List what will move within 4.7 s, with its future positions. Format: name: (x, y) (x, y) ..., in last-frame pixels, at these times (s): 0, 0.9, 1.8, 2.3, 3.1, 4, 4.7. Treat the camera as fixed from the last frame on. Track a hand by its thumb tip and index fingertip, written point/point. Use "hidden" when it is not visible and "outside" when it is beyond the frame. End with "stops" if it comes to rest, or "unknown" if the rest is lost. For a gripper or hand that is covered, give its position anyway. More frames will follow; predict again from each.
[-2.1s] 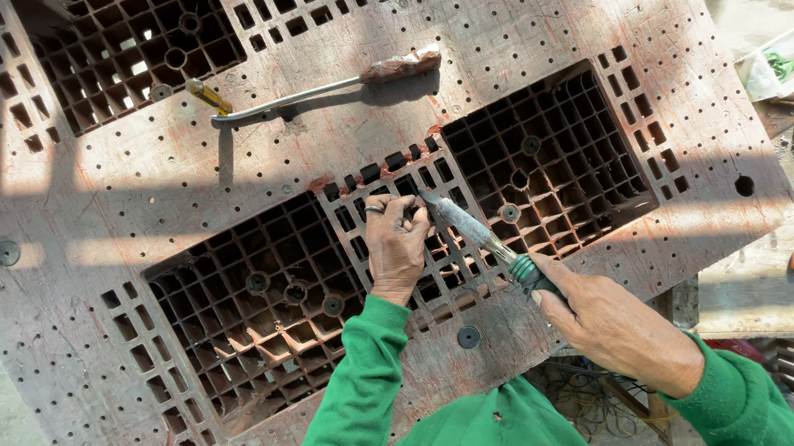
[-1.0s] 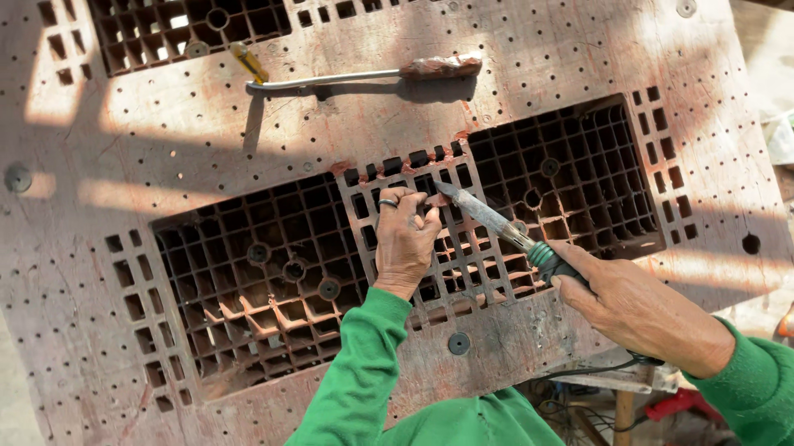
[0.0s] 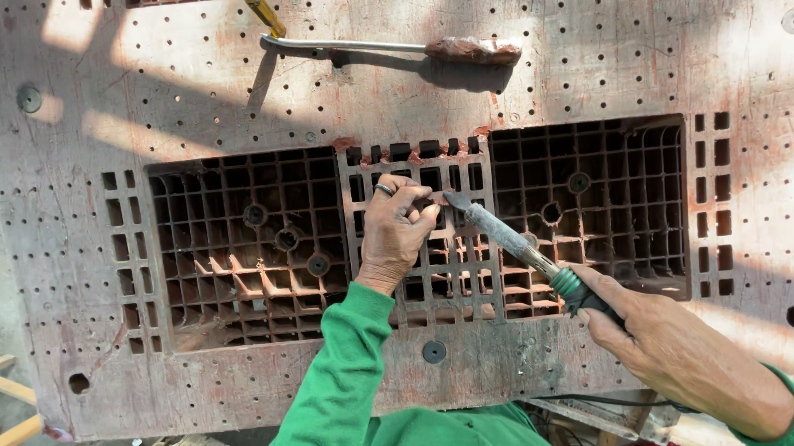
soldering iron with green and black handle: (537, 261) (528, 289) (532, 278) (532, 280) (533, 296) (527, 284) (524, 274)
right hand: (593, 322)/(586, 270) (575, 358)/(577, 304) (570, 341)/(575, 289) (574, 347)/(575, 292) (581, 363)/(578, 309) (569, 349)/(574, 302) (565, 336)/(567, 287)

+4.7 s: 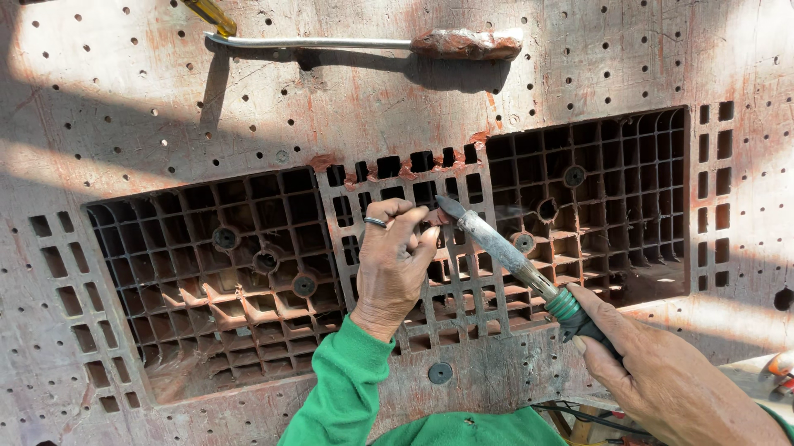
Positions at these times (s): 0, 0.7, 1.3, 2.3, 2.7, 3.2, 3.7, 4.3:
soldering iron with green and black handle: (536, 281) (535, 294) (536, 296) (530, 293) (541, 293) (523, 304) (539, 283) (537, 230)
small reddish-brown plastic scrap: (435, 217) (434, 215) (435, 216) (437, 213) (441, 215) (443, 217) (449, 213) (436, 148)
left hand: (433, 232)/(427, 213) (433, 230)/(425, 215) (432, 230)/(426, 214) (428, 226)/(425, 211) (434, 228)/(426, 212) (434, 232)/(429, 219) (439, 228)/(438, 212) (429, 140)/(419, 144)
right hand: (584, 351)/(580, 293) (582, 362)/(581, 311) (576, 358)/(571, 303) (564, 354)/(566, 305) (581, 362)/(577, 315) (560, 370)/(554, 320) (567, 360)/(569, 312) (587, 298)/(573, 234)

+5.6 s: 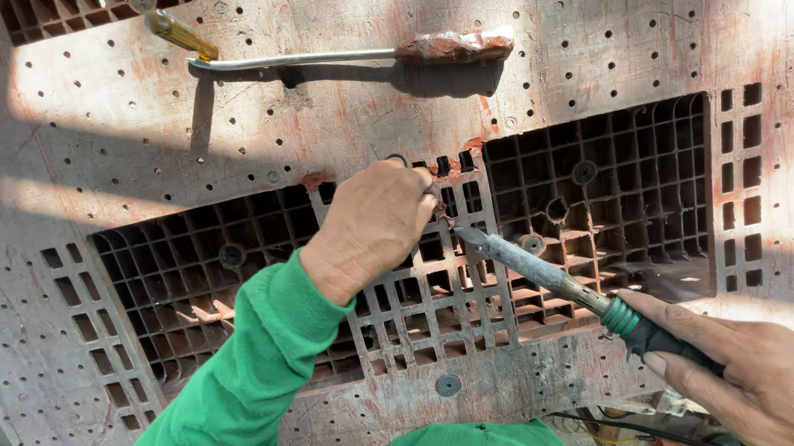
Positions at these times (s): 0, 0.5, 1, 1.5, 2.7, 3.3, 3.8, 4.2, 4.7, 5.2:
soldering iron with green and black handle: (578, 295) (569, 279) (573, 269) (571, 230) (583, 229) (558, 223) (560, 211) (559, 208) stops
small reddish-brown plastic scrap: (439, 208) (437, 196) (434, 184) (432, 172) (428, 167) hidden hidden hidden hidden hidden
left hand: (433, 203)/(417, 199) (442, 210)/(423, 202) (443, 207)/(428, 202) (424, 166)/(402, 173) (436, 147)/(429, 147) (440, 160)/(425, 149) (436, 154)/(427, 141) (431, 146)/(427, 133) (434, 151)/(425, 130) (436, 147)/(421, 138)
right hand: (643, 363)/(630, 305) (636, 347)/(612, 277) (651, 331)/(626, 271) (641, 298)/(621, 231) (646, 292)/(631, 231) (626, 279)/(610, 224) (629, 272)/(616, 211) (625, 266)/(613, 205) (618, 266)/(608, 204) (616, 264)/(607, 201)

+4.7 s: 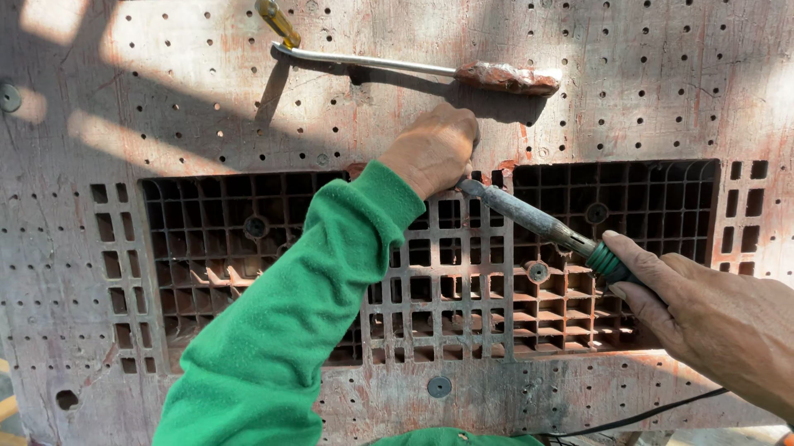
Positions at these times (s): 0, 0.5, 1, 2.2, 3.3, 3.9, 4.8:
soldering iron with green and black handle: (572, 240) (570, 240) (574, 244) (564, 267) (549, 270) (555, 263) (557, 261)
right hand: (622, 300)/(619, 243) (622, 297)/(620, 240) (624, 299)/(621, 243) (598, 329)/(605, 312) (570, 321)/(578, 269) (572, 313)/(582, 254) (572, 309)/(583, 257)

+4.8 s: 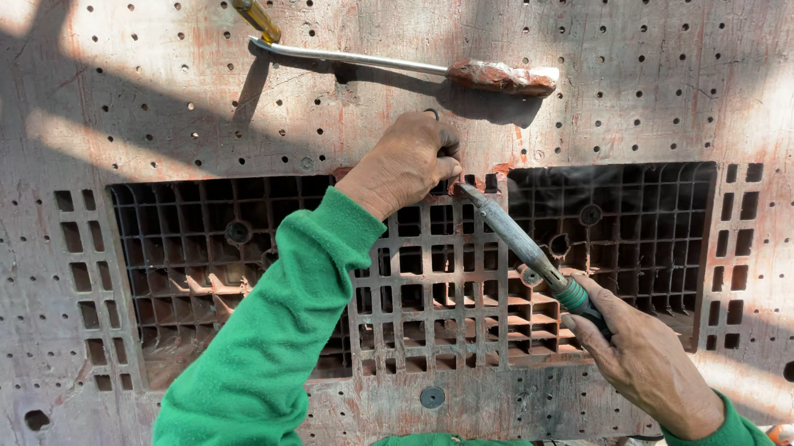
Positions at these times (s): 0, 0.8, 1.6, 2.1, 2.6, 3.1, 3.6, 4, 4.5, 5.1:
soldering iron with green and black handle: (550, 273) (532, 265) (530, 265) (556, 259) (549, 244) (554, 236) (553, 237) (554, 238) stops
small reddish-brown plastic scrap: (452, 183) (447, 179) (451, 177) (452, 171) (450, 165) (449, 161) (445, 160) (444, 161) (446, 159) hidden
left hand: (463, 169)/(447, 164) (458, 165)/(440, 160) (454, 168)/(453, 158) (454, 163)/(455, 144) (451, 159)/(454, 149) (449, 156)/(449, 141) (446, 154)/(449, 143) (451, 153)/(453, 142) (445, 155)/(447, 143) (437, 146)/(434, 142)
right hand: (565, 322)/(575, 268) (547, 312)/(562, 261) (547, 318)/(555, 272) (575, 309)/(582, 263) (574, 293)/(576, 253) (575, 281)/(577, 239) (574, 287)/(580, 245) (573, 289)/(582, 245) (574, 287)/(576, 246) (577, 279)/(575, 248)

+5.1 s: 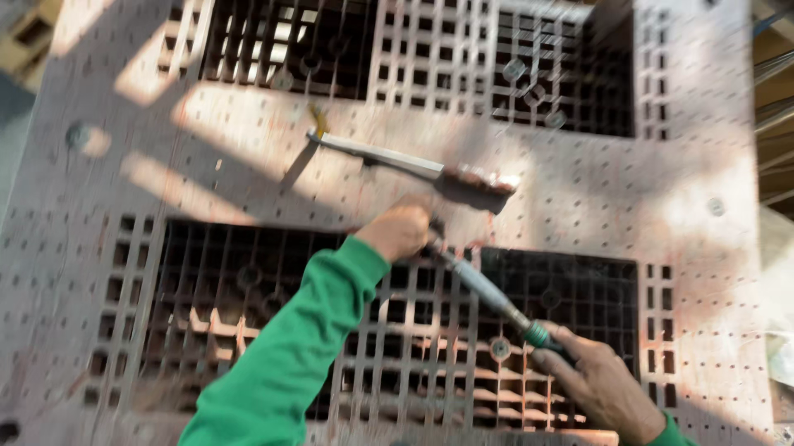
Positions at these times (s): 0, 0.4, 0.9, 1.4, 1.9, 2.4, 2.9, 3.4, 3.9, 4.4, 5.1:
soldering iron with green and black handle: (520, 321) (502, 316) (519, 316) (526, 324) (521, 319) (518, 315) (526, 320) (521, 324) (523, 345) (491, 350) (450, 323)
small reddish-brown plastic scrap: hidden hidden hidden (446, 248) (446, 248) (448, 244) (451, 238) (441, 143) (425, 124) (524, 222) (524, 222)
left hand: (431, 237)/(429, 235) (432, 244)/(431, 244) (435, 240)/(430, 232) (440, 244)/(446, 237) (439, 245)/(447, 236) (438, 243)/(444, 236) (439, 245)/(436, 231) (416, 201)/(409, 200) (406, 191)/(403, 190) (462, 365)/(458, 361) (428, 409)/(392, 388)
right hand: (537, 349)/(535, 329) (532, 352)/(528, 332) (543, 354)/(542, 331) (545, 365)/(543, 340) (541, 356)/(539, 333) (540, 355)/(541, 330) (545, 357)/(544, 331) (547, 389)/(551, 349) (561, 382)/(557, 382) (527, 413)/(516, 383) (477, 417)/(483, 378)

